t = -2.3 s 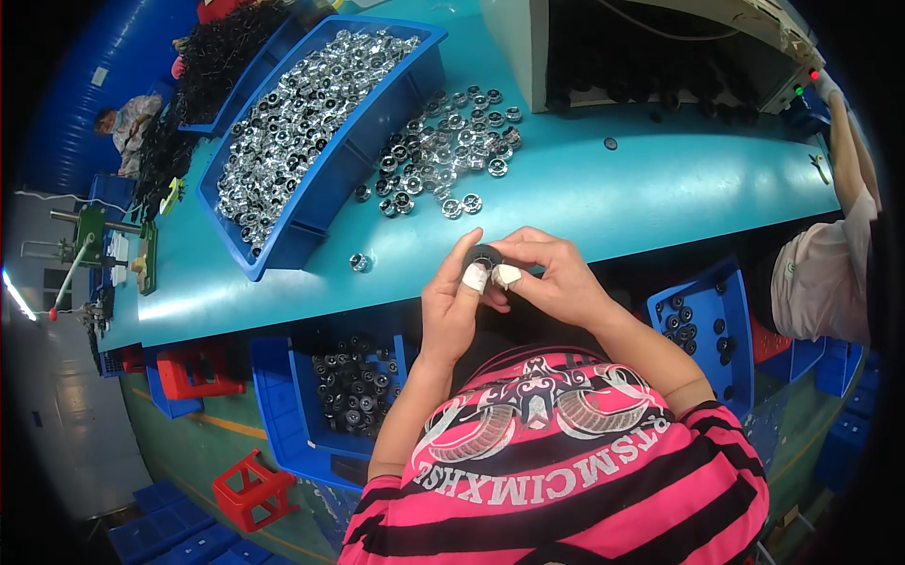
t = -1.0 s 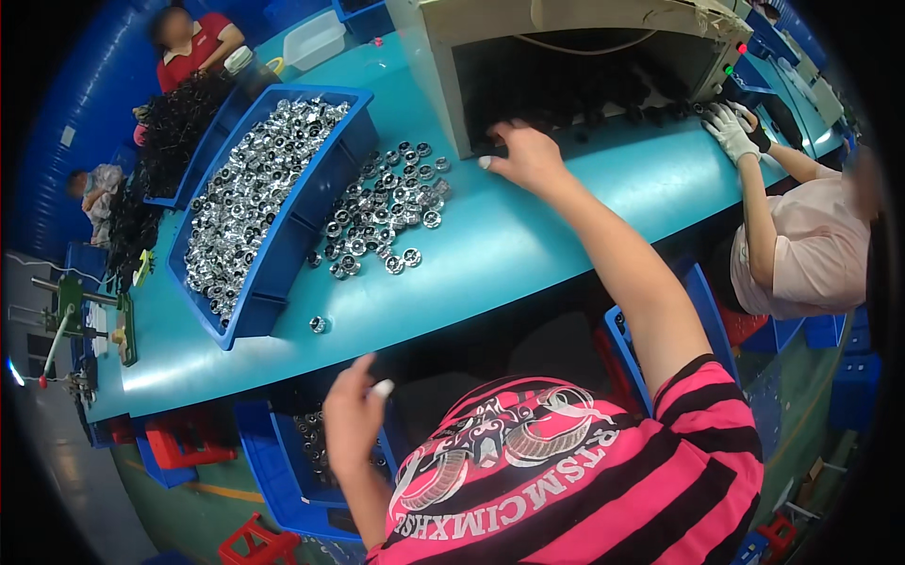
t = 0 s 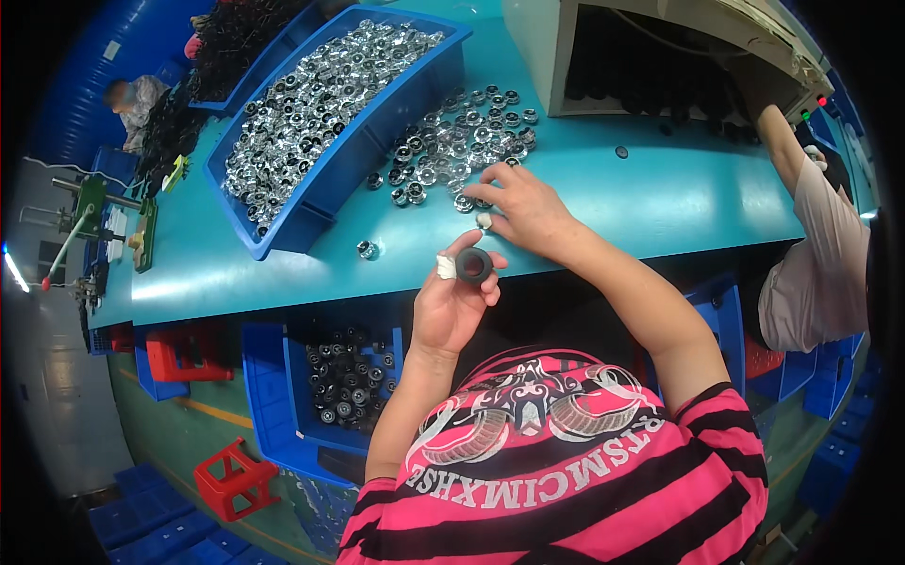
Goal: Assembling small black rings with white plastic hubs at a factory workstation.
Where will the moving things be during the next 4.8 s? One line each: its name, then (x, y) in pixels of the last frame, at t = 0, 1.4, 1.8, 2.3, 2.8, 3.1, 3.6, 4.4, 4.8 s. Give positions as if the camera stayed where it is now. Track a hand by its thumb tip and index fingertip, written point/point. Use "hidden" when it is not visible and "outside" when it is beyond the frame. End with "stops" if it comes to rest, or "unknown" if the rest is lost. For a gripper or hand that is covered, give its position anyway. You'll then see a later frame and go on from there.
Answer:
black rubber ring: (474, 266) (466, 258) (471, 257) (472, 255) (486, 244) (477, 239) (475, 241) (477, 237) (501, 245)
chrome wheel hub: (482, 202) (506, 245) (498, 257) (497, 251) (496, 246) (491, 246) (483, 247) hidden hidden
left hand: (437, 252)/(474, 231) (428, 252)/(463, 251) (441, 257)/(460, 250) (462, 248)/(467, 230) (460, 237)/(477, 220) (469, 232)/(479, 215) (484, 221)/(485, 202) (497, 231)/(490, 204) (519, 237)/(510, 205)
right hand: (489, 218)/(475, 194) (508, 257)/(502, 235) (499, 272)/(497, 244) (504, 270)/(501, 244) (512, 269)/(517, 258) (502, 267)/(501, 258) (498, 263)/(490, 259) (497, 255)/(496, 251) (512, 249)/(508, 231)

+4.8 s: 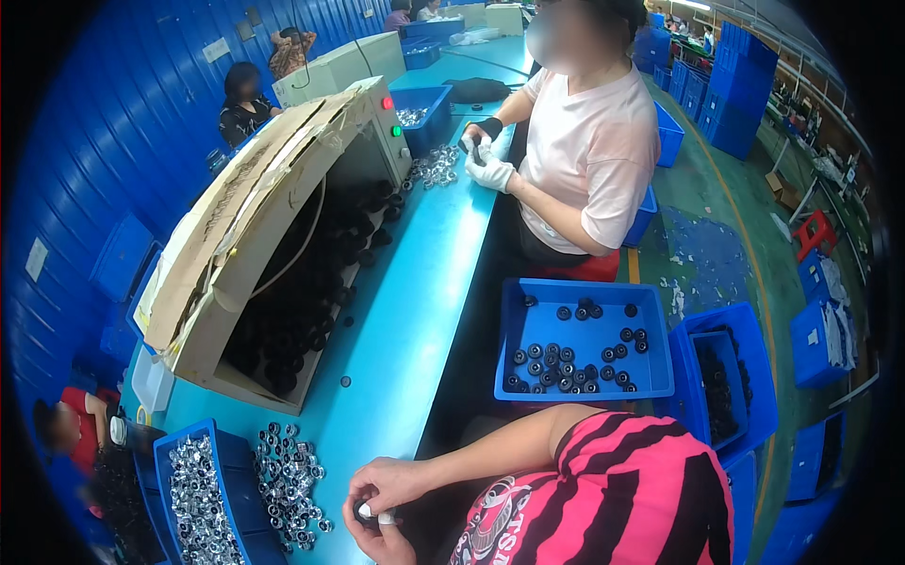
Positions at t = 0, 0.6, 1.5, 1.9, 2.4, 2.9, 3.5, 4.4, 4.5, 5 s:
black rubber ring: (365, 511) (360, 504) (374, 546) hidden hidden hidden hidden hidden hidden hidden
chrome wheel hub: hidden (360, 504) (375, 546) hidden hidden hidden hidden hidden hidden hidden
black rubber ring: hidden hidden hidden hidden (342, 489) (361, 531) stops
chrome wheel hub: hidden hidden hidden hidden hidden (307, 459) (325, 455) (356, 512) (359, 517) (364, 522)
left hand: (365, 497)/(344, 485) (378, 504)/(344, 492) (389, 546)/(356, 537) outside (360, 527)/(359, 504) (343, 547)/(343, 520) (345, 548)/(341, 522) (343, 553)/(340, 525) (343, 552)/(340, 523) (359, 541)/(342, 526)
right hand: (368, 510)/(358, 501) (368, 497)/(350, 498) (362, 487)/(351, 488) (295, 388)/(277, 368) (366, 494)/(315, 459) (321, 464)/(295, 458) (334, 459)/(314, 455) (370, 521)/(351, 510) (372, 523)/(354, 513) (378, 527)/(349, 519)

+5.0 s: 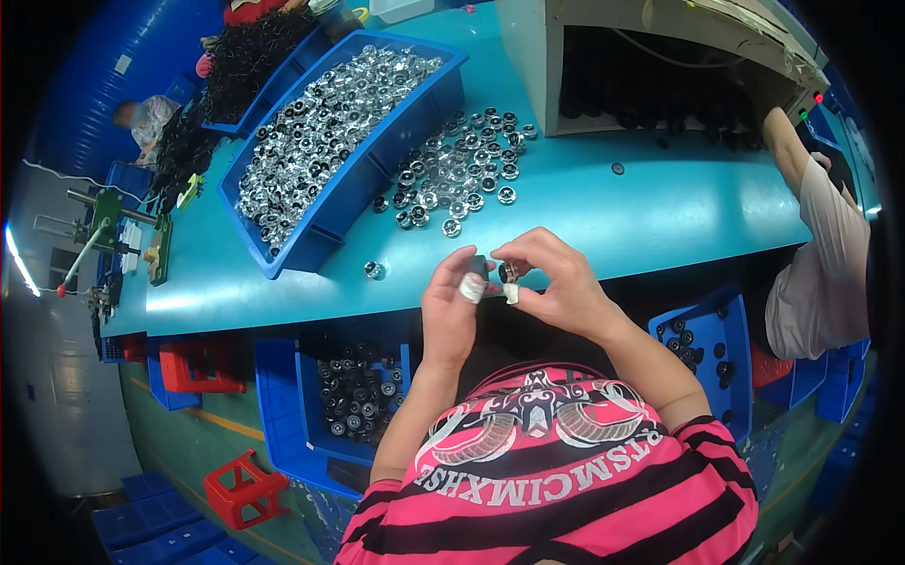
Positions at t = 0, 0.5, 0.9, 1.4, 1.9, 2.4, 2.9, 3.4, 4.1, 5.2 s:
black rubber ring: (478, 270) (485, 278) (492, 269) (498, 269) (498, 265) (482, 273) (497, 268) (502, 263) (498, 264) hidden
left hand: (477, 279)/(472, 249) (500, 291)/(478, 260) (490, 281)/(487, 250) (495, 281)/(499, 250) (505, 262)/(504, 240) (492, 263)/(495, 244) (493, 274)/(495, 249) (512, 286)/(496, 239) (508, 283)/(491, 242) (480, 269)/(503, 249)
right hand: (508, 290)/(502, 255) (508, 295)/(513, 261) (514, 294)/(516, 267) (526, 287)/(517, 266) (509, 284)/(507, 248) (489, 294)/(491, 277) (513, 277)/(501, 270) (515, 270)/(504, 258) (528, 249)/(504, 257) (533, 271)/(529, 254)

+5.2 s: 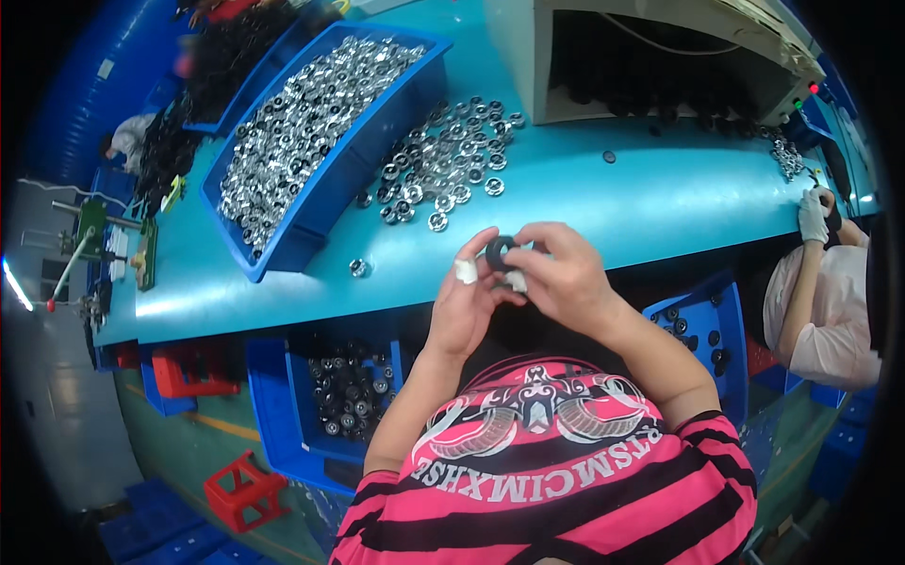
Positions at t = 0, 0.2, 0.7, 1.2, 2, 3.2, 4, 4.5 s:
black rubber ring: (501, 253) (474, 273) (461, 276) (465, 272) (474, 276) (488, 289) (483, 272) (487, 257)
chrome wheel hub: (493, 186) (493, 186) (499, 199) (502, 258) (491, 278) (494, 288) (508, 273) hidden
left hand: (469, 264)/(493, 241) (439, 270)/(475, 250) (425, 271)/(462, 251) (430, 269)/(465, 249) (456, 276)/(476, 252) (505, 298)/(481, 266) (493, 289)/(482, 247) (483, 271)/(481, 238)
right hand: (524, 264)/(520, 247) (510, 250)/(499, 228) (504, 209)/(496, 191) (510, 272)/(512, 247) (497, 293)/(491, 267) (503, 298)/(482, 273) (508, 286)/(504, 259) (509, 280)/(502, 264)

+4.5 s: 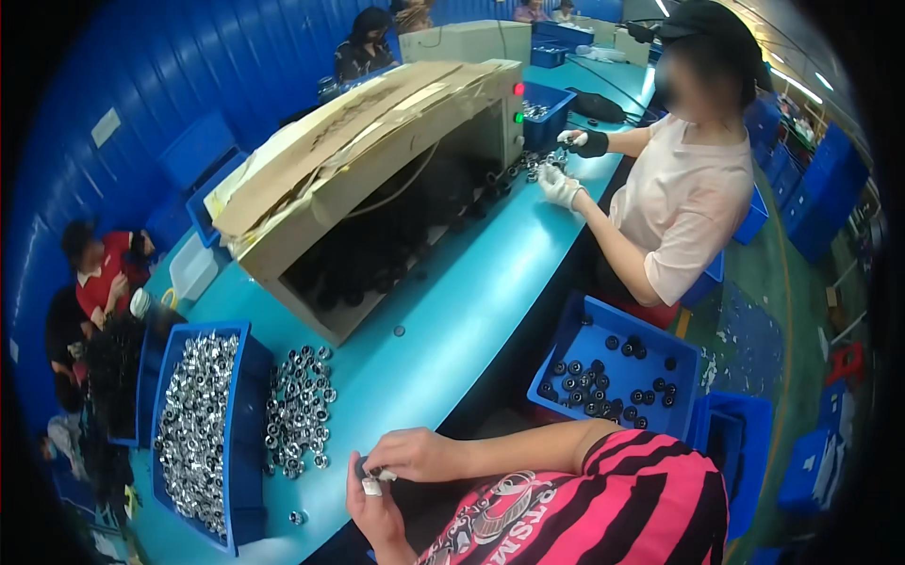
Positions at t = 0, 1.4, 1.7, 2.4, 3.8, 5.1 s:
left hand: (368, 477)/(356, 456) (360, 480)/(356, 465) (361, 483)/(355, 468) (381, 475)/(353, 456) (388, 476)/(357, 458) (380, 534)/(366, 518)
right hand: (388, 472)/(372, 468) (373, 480)/(366, 474) (377, 483)/(371, 479) (375, 476)/(365, 471) (380, 466)/(365, 461) (366, 329)/(361, 318)

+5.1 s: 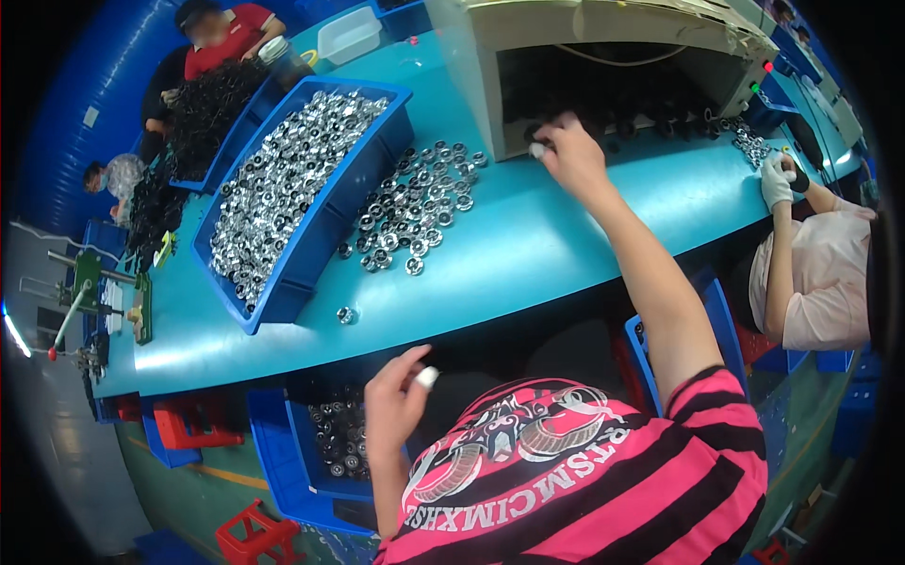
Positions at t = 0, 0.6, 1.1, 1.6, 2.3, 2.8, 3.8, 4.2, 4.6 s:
black rubber ring: (536, 134) (434, 321) (427, 325) (420, 327) (428, 321) (437, 320) (441, 320) (445, 318) (453, 310)
chrome wheel hub: (431, 236) (431, 236) (432, 244) (442, 271) (457, 311) (454, 318) (446, 323) (453, 314) (459, 308)
left hand: (422, 376)/(419, 352) (403, 321)/(428, 291) (394, 326)/(420, 294) (384, 330)/(415, 319) (398, 324)/(417, 314) (420, 324)/(430, 304) (444, 319)/(438, 305) (452, 315)/(446, 295) (451, 317)/(450, 287)
right hand: (535, 157)/(535, 144) (453, 269)/(435, 250) (440, 270)/(426, 248) (441, 258)/(429, 248) (459, 330)/(446, 305) (459, 329)/(451, 310) (460, 339)/(445, 315) (465, 330)/(450, 310) (480, 315)/(459, 296)

